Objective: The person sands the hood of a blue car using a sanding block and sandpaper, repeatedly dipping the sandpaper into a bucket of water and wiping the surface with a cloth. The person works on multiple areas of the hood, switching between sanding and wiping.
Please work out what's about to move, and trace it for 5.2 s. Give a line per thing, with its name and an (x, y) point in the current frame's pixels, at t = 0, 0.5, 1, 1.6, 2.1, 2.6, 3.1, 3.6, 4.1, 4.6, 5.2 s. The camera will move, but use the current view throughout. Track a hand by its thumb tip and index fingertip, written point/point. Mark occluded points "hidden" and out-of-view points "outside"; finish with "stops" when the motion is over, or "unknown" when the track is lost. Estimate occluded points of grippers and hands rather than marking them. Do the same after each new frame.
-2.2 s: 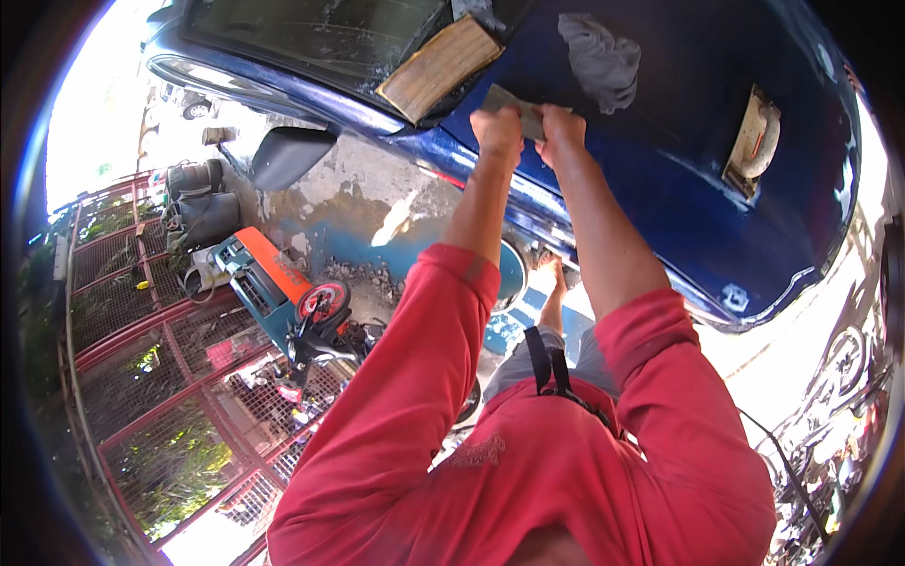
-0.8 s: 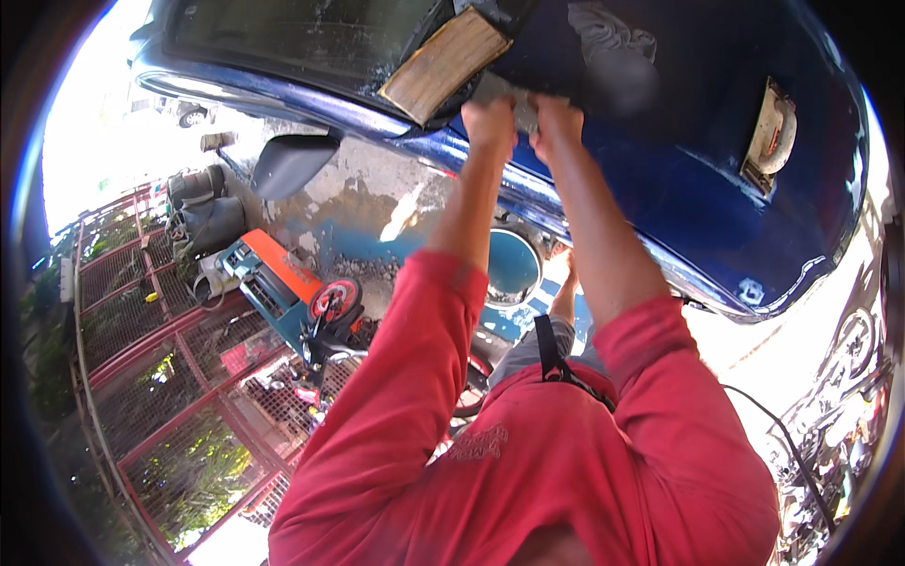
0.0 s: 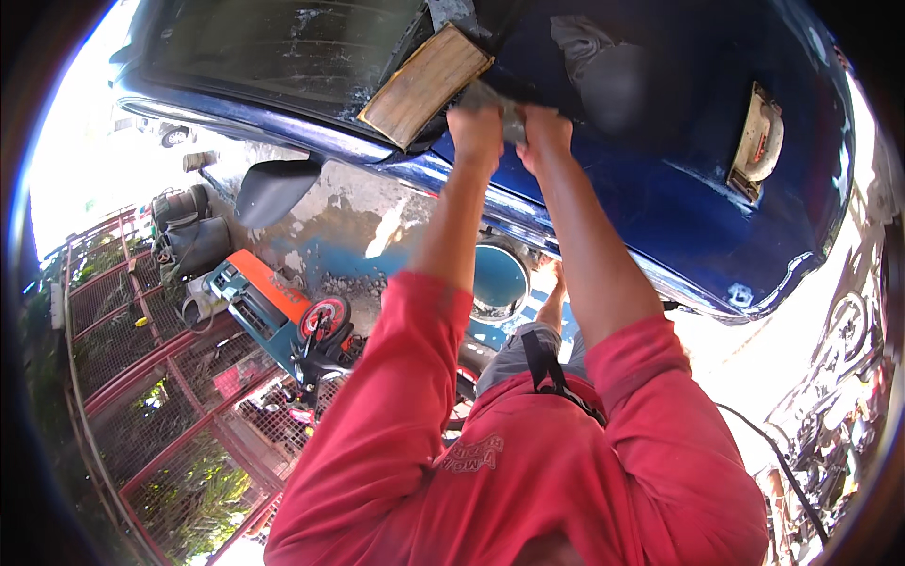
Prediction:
flat grey rectangular sanding sheet: (502, 110) (508, 102) (509, 72) (511, 69) (510, 61) (504, 52) (499, 232) (505, 227) (480, 168) (486, 129) (486, 125)
left hand: (498, 103)/(496, 116) (505, 96)/(505, 108) (503, 81)/(505, 94) (504, 65)/(507, 74) (505, 57)/(506, 70) (495, 44)/(499, 50) (493, 218)/(496, 217) (482, 209)/(488, 208) (466, 163)/(464, 158) (475, 108)/(470, 100) (479, 92)/(478, 101)
right hand: (516, 103)/(519, 105) (523, 94)/(527, 98) (524, 81)/(529, 84) (526, 65)/(529, 69) (526, 63)/(529, 67) (522, 41)/(522, 56) (515, 220)/(514, 231) (514, 204)/(514, 203) (490, 156)/(490, 160) (505, 109)/(505, 114) (503, 103)/(506, 112)

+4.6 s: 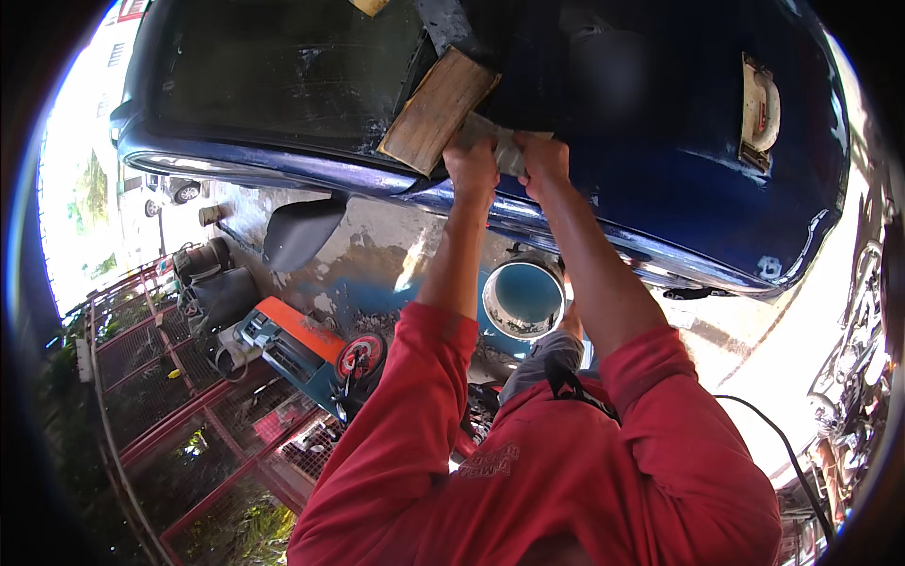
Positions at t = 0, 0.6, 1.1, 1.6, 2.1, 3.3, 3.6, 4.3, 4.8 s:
flat grey rectangular sanding sheet: (503, 146) (503, 141) (500, 103) (501, 112) (514, 48) (507, 293) (590, 298) (627, 338) (523, 315)
grey cloth: (608, 64) (608, 64) (608, 64) (608, 64) (608, 64) (652, 131) (703, 207) (615, 175) (509, 286)
left hand: (490, 126)/(483, 119) (491, 110)/(492, 118) (493, 104)/(491, 113) (494, 94)/(488, 96) (485, 34)/(484, 40) (496, 293)/(497, 286) (596, 301)/(591, 290) (626, 336)/(620, 323) (509, 315)/(510, 304)
right hand: (517, 123)/(518, 129) (515, 118)/(519, 126) (511, 105)/(513, 112) (517, 99)/(522, 103) (534, 27)/(533, 39) (643, 139)/(656, 93) (702, 228)/(720, 186) (624, 203)/(641, 163) (601, 235)/(593, 193)

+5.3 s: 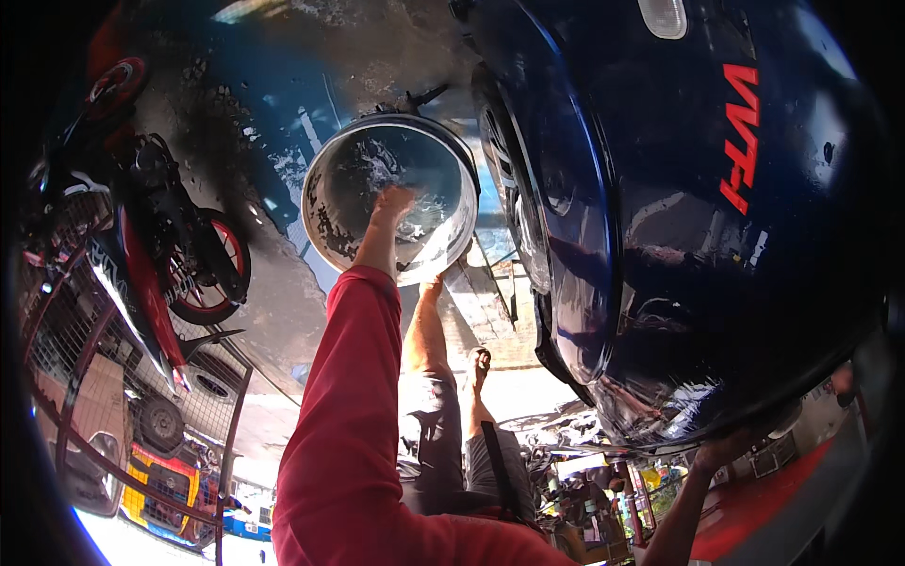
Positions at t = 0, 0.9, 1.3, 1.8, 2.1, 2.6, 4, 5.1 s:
flat grey rectangular sanding sheet: (541, 412) (699, 538) (520, 458) (503, 466) (543, 485) (848, 341) (858, 316) (864, 304)
grey cloth: (385, 173) (744, 452) (817, 329) (776, 337) (692, 430) (714, 439) stops
left hand: (416, 193)/(410, 185) (696, 550)/(720, 513) (525, 458)/(535, 441) (501, 469)/(504, 444) (541, 501)/(546, 465) (856, 355)/(868, 303) (860, 323)/(856, 315) (872, 289)/(871, 298)
right hand: (748, 426)/(786, 401) (770, 452)/(775, 433) (841, 315)/(856, 316) (745, 379)/(796, 341) (694, 431)/(725, 424) (734, 429)/(742, 433) (851, 329)/(844, 311) (860, 310)/(857, 311)

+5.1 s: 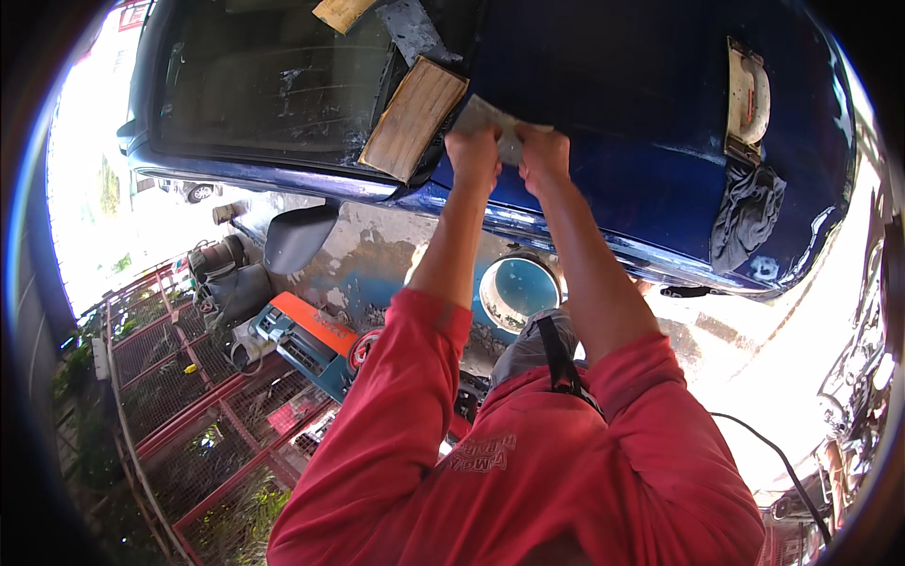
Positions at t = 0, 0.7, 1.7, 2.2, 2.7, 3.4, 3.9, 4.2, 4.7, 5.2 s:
flat grey rectangular sanding sheet: (502, 129) (496, 156) (508, 133) (512, 149) (523, 146) (528, 123) (541, 129) (562, 201) (581, 196) (639, 262)
left hand: (495, 118)/(491, 131) (492, 132)/(491, 135) (507, 128)/(506, 135) (511, 137)/(510, 148) (519, 146)/(517, 153) (524, 134)/(522, 142) (537, 138)/(534, 148) (564, 188)/(561, 185) (574, 192)/(572, 187) (640, 260)/(638, 256)
right hand: (518, 114)/(517, 122) (513, 142)/(511, 150) (528, 133)/(526, 136) (535, 142)/(532, 148) (537, 151)/(532, 161) (543, 134)/(537, 138) (559, 130)/(554, 139) (583, 197)/(582, 200) (596, 190)/(596, 194) (661, 256)/(654, 256)

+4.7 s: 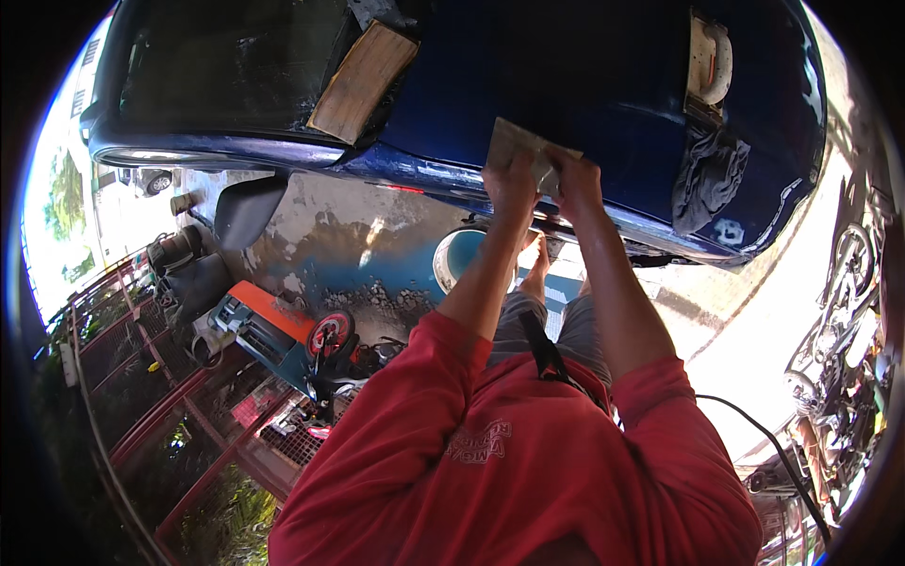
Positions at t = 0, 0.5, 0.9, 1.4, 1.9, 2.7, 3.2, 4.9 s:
flat grey rectangular sanding sheet: (533, 156) (596, 224) (517, 180) (505, 168) (512, 176) (442, 158) (451, 162) (410, 130)
left hand: (526, 151)/(523, 146) (597, 220)/(595, 217) (510, 185)/(507, 176) (496, 172)/(500, 168) (498, 165)/(494, 159) (433, 166)/(427, 160) (435, 162)/(433, 160) (398, 124)/(401, 127)
right hand: (549, 150)/(549, 155) (619, 218)/(612, 219) (528, 171)/(529, 173) (518, 165)/(519, 162) (526, 163)/(528, 162) (445, 140)/(451, 140) (443, 134)/(448, 137) (441, 123)/(450, 139)

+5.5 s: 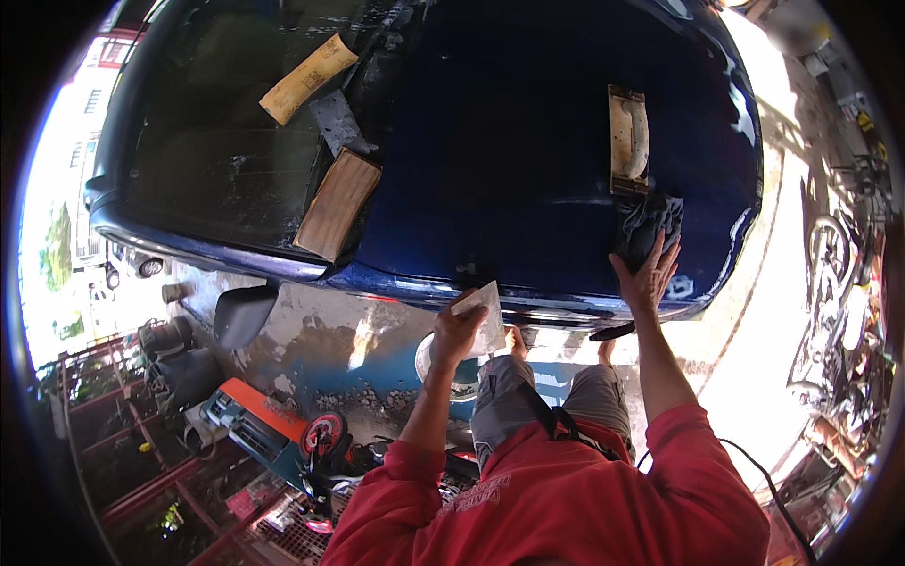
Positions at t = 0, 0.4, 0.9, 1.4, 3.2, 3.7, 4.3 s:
flat grey rectangular sanding sheet: (478, 320) (522, 335) (498, 338) (503, 329) (522, 142) stops
grey cloth: (648, 231) (650, 244) (650, 244) (650, 244) (573, 5) (456, 71) (527, 31)
left hand: (484, 311)/(474, 293) (531, 326)/(507, 297) (514, 323)/(465, 295) (522, 322)/(471, 297) (515, 137)/(488, 125) (514, 138)/(483, 125) (516, 138)/(493, 123)
right hand: (612, 257)/(666, 229) (660, 270)/(697, 237) (664, 268)/(694, 237) (672, 269)/(696, 235) outside (441, 84)/(432, 55) (517, 32)/outside

